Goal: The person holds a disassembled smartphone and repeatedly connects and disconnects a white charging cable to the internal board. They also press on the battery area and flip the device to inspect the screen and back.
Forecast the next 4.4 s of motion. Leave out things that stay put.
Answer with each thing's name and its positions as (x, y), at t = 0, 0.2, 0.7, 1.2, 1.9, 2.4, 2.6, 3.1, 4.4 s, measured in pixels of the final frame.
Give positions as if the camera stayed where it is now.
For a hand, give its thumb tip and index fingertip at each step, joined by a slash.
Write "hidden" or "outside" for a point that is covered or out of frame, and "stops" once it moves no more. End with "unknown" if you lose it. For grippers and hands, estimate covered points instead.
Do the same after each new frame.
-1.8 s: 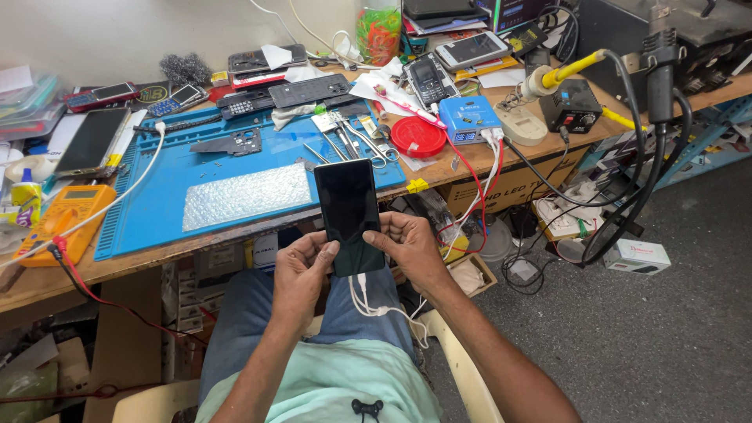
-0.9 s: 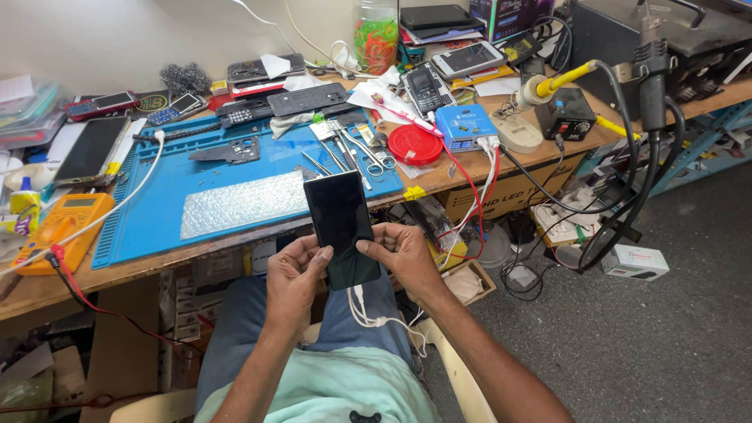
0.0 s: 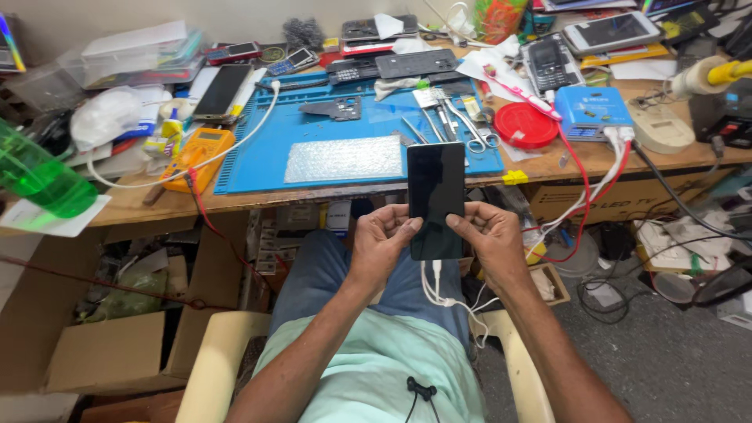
black smartphone with open back: (436, 201) (423, 206) (417, 210) (418, 215) (419, 224) (413, 272) (409, 277) (401, 277) (426, 301)
white multi-head charging cable: (445, 302) (439, 306) (442, 309) (443, 309) (441, 304) (443, 210) (432, 218) (427, 219) (438, 198)
left hand: (416, 223)/(417, 211) (411, 226)/(414, 211) (405, 216)/(406, 203) (402, 214)/(404, 197) (404, 221)/(405, 208) (392, 274)/(386, 257) (387, 279)/(383, 268) (379, 280)/(382, 277) (397, 313)/(394, 306)
right hand: (446, 222)/(444, 213) (438, 227)/(435, 220) (432, 231)/(431, 224) (428, 234)/(429, 226) (428, 237)/(432, 227) (437, 259)/(438, 264) (427, 264)/(430, 274) (417, 277)/(425, 276) (432, 243)/(435, 230)

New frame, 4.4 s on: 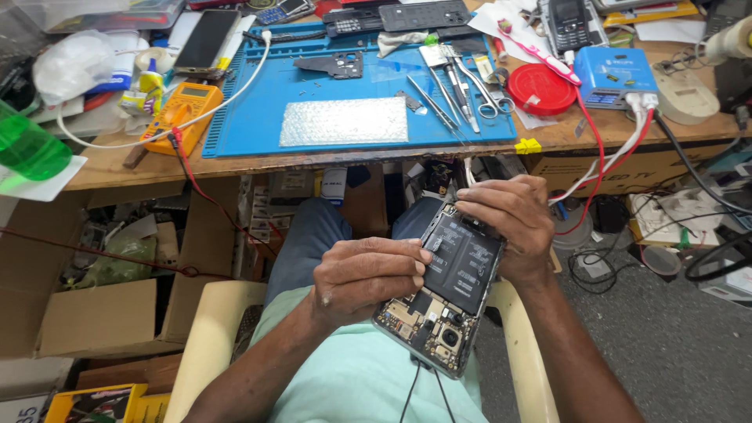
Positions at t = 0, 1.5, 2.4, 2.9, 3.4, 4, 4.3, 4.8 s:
black smartphone with open back: (449, 282) (466, 151) (471, 149) (471, 142) (471, 144) (407, 216) (402, 229) (398, 226)
white multi-head charging cable: (469, 172) (465, 257) (466, 259) (464, 252) (466, 250) (429, 308) (429, 311) (430, 300)
left hand: (419, 293)/(416, 286) (462, 131)/(459, 134) (468, 127)/(457, 133) (466, 122)/(455, 129) (467, 122)/(455, 124) (395, 202)/(394, 208) (394, 212)/(381, 222) (388, 214)/(389, 220)
right hand: (457, 220)/(462, 207) (439, 207)/(443, 206) (445, 207)/(449, 196) (443, 202)/(445, 194) (444, 199)/(446, 192) (405, 268)/(408, 264) (397, 267)/(401, 264) (396, 260)/(396, 259)

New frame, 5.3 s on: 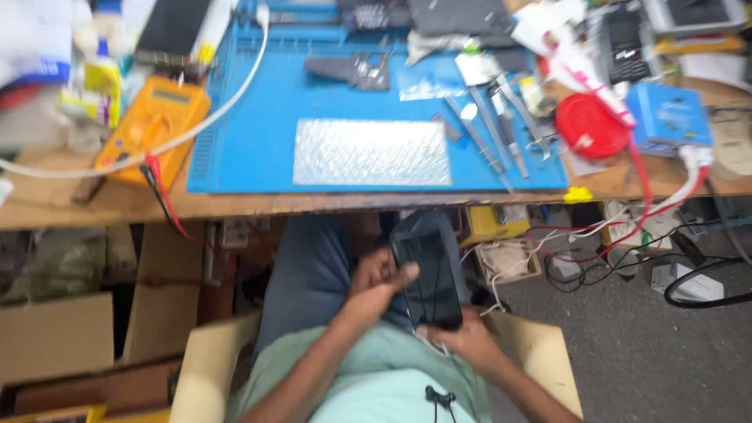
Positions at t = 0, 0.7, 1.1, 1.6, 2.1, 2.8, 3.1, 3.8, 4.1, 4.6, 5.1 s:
black smartphone with open back: (428, 280) (482, 202) (453, 224) (465, 219) (523, 254) (540, 377) (538, 378) outside (543, 422) (554, 248) (554, 257)
white multi-head charging cable: (437, 345) (510, 333) (497, 352) (493, 352) (527, 370) (596, 272) (587, 272) (590, 281) (587, 284) (517, 346) (530, 376)
metal tweezers: (476, 141) (494, 138) (506, 136) (527, 142) (557, 151) stops
left hand: (414, 270)/(412, 265) (470, 187)/(466, 176) (442, 206)/(438, 191) (460, 204)/(455, 186) (527, 243)/(518, 229) (508, 368)/(523, 361) (508, 383)/(517, 381) outside (534, 409)/(542, 422) (559, 247)/(543, 232) (558, 243)/(554, 222)
right hand: (422, 333)/(421, 313) (503, 266)/(501, 250) (538, 154)/(536, 162) (523, 125)/(516, 123) (509, 326)/(505, 295) (549, 318)/(567, 321) (547, 317)/(565, 318) (552, 336)/(556, 326) (532, 334)/(537, 322) (502, 307)/(512, 286) (507, 315)/(512, 297)

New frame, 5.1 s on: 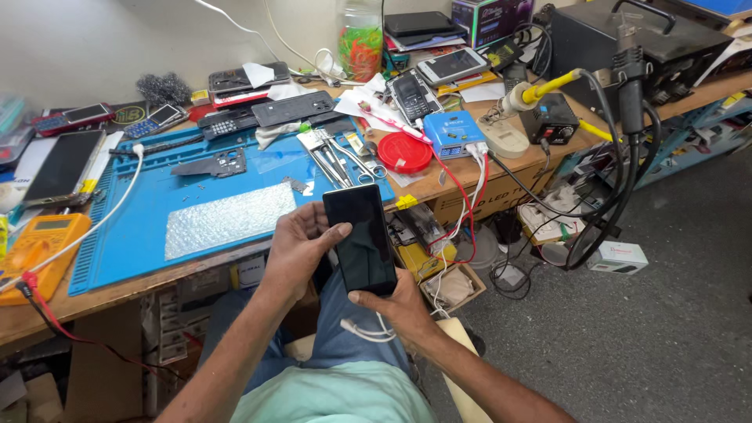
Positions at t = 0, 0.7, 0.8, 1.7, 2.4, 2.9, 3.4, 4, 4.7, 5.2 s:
black smartphone with open back: (361, 240) (370, 221) (371, 221) (367, 220) (369, 214) (368, 214) (370, 214) (370, 214) (351, 227) (339, 236)
white multi-head charging cable: (378, 336) (384, 317) (384, 318) (382, 316) (384, 311) (384, 312) (384, 312) (383, 312) (371, 330) (369, 342)
left hand: (349, 227)/(346, 215) (360, 207)/(355, 186) (359, 207)/(354, 186) (357, 206)/(352, 185) (358, 202)/(354, 182) (357, 200)/(352, 182) (357, 198)/(352, 180) (345, 176)/(342, 197) (336, 248)/(337, 241) (320, 255)/(323, 252)
right hand: (351, 297)/(356, 284) (361, 279)/(363, 263) (360, 280)/(363, 264) (358, 277)/(358, 260) (359, 271)/(366, 259) (360, 269)/(367, 257) (362, 268)/(365, 252) (363, 271)/(365, 248) (369, 258)/(354, 248) (378, 250)/(350, 251)

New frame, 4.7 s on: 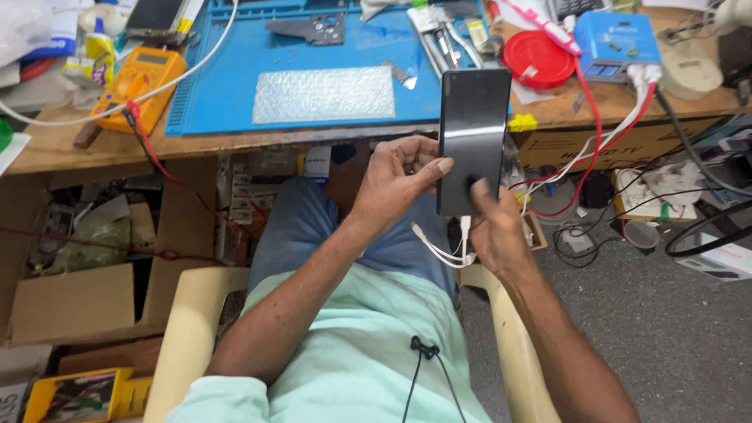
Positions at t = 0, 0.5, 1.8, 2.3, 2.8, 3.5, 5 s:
black smartphone with open back: (472, 142) (454, 149) (446, 152) (449, 153) (433, 154) (421, 169) (458, 266)
white multi-head charging cable: (461, 261) (455, 272) (452, 276) (448, 271) (448, 270) (444, 263) (495, 173)
left hand: (451, 163)/(451, 154) (429, 165)/(431, 163) (423, 168)/(429, 163) (421, 171)/(423, 153) (417, 173)/(417, 172) (419, 161)/(422, 140) (438, 296)/(433, 291)
right hand: (482, 184)/(464, 169) (495, 178)/(459, 170) (470, 186)/(448, 180) (468, 189)/(447, 180) (483, 181)/(450, 181) (435, 227)/(442, 212) (483, 221)/(492, 219)

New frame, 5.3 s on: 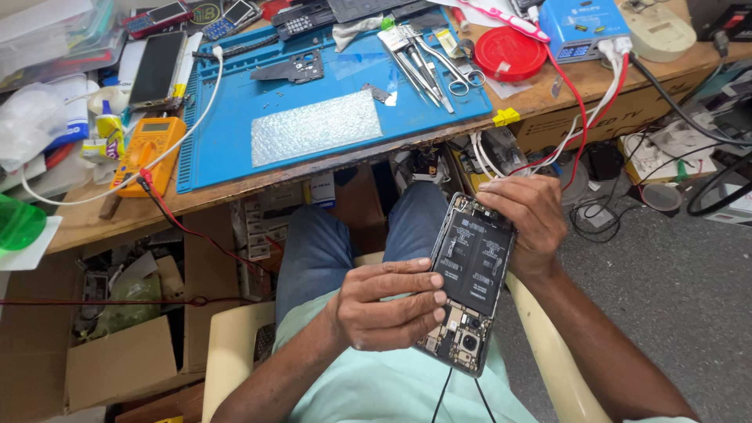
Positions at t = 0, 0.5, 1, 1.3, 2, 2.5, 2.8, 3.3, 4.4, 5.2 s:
black smartphone with open back: (465, 283) (462, 291) (451, 287) (450, 287) (448, 289) (449, 297) (441, 296) (444, 294) (427, 274) (407, 270)
white multi-head charging cable: (482, 159) (483, 162) (469, 173) (465, 174) (463, 177) (431, 197) (432, 196) (460, 178) (460, 192) (463, 213)
left hand: (436, 319)/(436, 316) (439, 324)/(437, 321) (426, 301)/(420, 296) (425, 299)/(423, 297) (423, 307)/(421, 302) (442, 328)/(433, 318) (447, 329)/(429, 315) (424, 323)/(414, 317) (404, 293)/(406, 291) (395, 290)/(402, 285)
right hand: (473, 210)/(484, 197) (467, 229)/(464, 217) (455, 227)/(457, 220) (455, 229)/(456, 221) (449, 230)/(453, 226) (446, 235)/(438, 235) (439, 241)/(438, 232) (451, 228)/(468, 219) (442, 235)/(448, 226) (430, 266)/(432, 251)

